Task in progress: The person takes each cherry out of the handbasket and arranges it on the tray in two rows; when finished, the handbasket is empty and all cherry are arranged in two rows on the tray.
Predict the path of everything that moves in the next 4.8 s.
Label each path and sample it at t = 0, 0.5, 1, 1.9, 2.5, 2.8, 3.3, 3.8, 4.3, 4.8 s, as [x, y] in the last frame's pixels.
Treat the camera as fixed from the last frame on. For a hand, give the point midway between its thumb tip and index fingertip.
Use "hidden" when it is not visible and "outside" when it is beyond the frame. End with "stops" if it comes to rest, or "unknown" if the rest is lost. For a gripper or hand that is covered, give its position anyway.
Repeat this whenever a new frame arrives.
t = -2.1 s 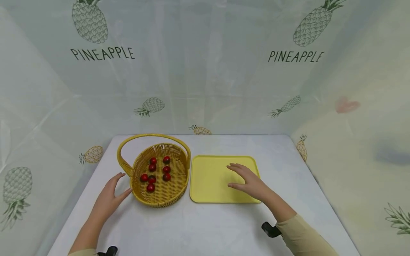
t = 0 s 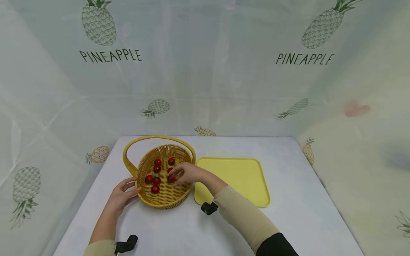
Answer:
dark red cherry: [171, 179] [171, 179] [171, 179] [171, 179] [174, 181] [177, 184] [187, 186] [200, 182] [204, 175] [206, 169]
right hand: [171, 183] [170, 181] [170, 182] [169, 184] [172, 186] [175, 191] [185, 192] [199, 189] [203, 179] [205, 172]

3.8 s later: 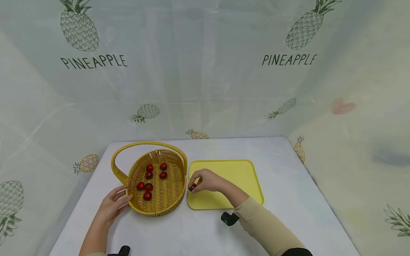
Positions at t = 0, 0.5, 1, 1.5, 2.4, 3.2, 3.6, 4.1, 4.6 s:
dark red cherry: [192, 187] [196, 179] [198, 173] [198, 171] [194, 170] stops
right hand: [191, 194] [195, 184] [197, 176] [196, 173] [192, 174] [192, 173] [194, 173] [194, 178] [186, 187]

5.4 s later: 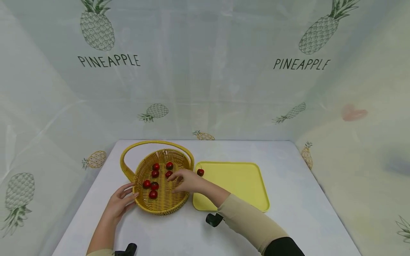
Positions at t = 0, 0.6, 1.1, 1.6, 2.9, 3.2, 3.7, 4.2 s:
dark red cherry: [168, 174] [168, 174] [169, 174] [168, 174] [166, 176] [166, 179] [169, 185] [179, 187]
right hand: [169, 190] [165, 183] [165, 179] [164, 179] [164, 180] [164, 185] [167, 191] [178, 191]

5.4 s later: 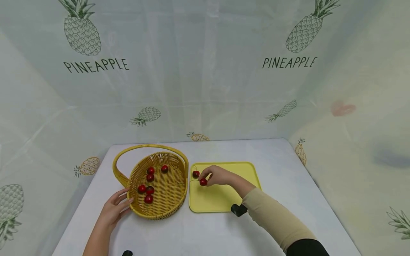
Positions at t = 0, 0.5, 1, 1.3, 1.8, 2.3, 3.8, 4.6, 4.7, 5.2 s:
dark red cherry: [203, 182] [207, 177] [207, 174] stops
right hand: [203, 186] [208, 180] [206, 178] [205, 177] [203, 177] [203, 177] [198, 182] [175, 194] [173, 194] [157, 196]

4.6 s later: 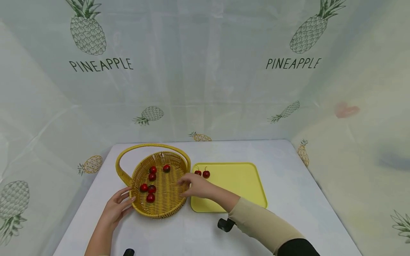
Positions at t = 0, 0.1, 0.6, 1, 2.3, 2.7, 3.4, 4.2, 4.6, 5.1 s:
dark red cherry: [151, 198] [151, 198] [151, 198] [151, 198] [149, 199] [150, 199] [157, 197] [170, 192] [182, 191] [196, 188]
right hand: [177, 194] [175, 193] [160, 195] [151, 200] [145, 209] [146, 209] [154, 204] [170, 199] [182, 197] [196, 194]

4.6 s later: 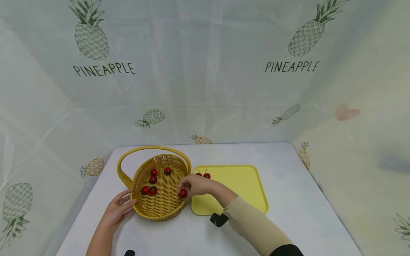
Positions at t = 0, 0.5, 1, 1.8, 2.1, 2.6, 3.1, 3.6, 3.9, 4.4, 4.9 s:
dark red cherry: [183, 193] [196, 191] [208, 187] [217, 180] [218, 178] [216, 176] stops
right hand: [182, 200] [197, 197] [208, 192] [217, 184] [219, 181] [217, 179] [216, 179] [216, 179] [216, 179] [217, 178] [213, 180]

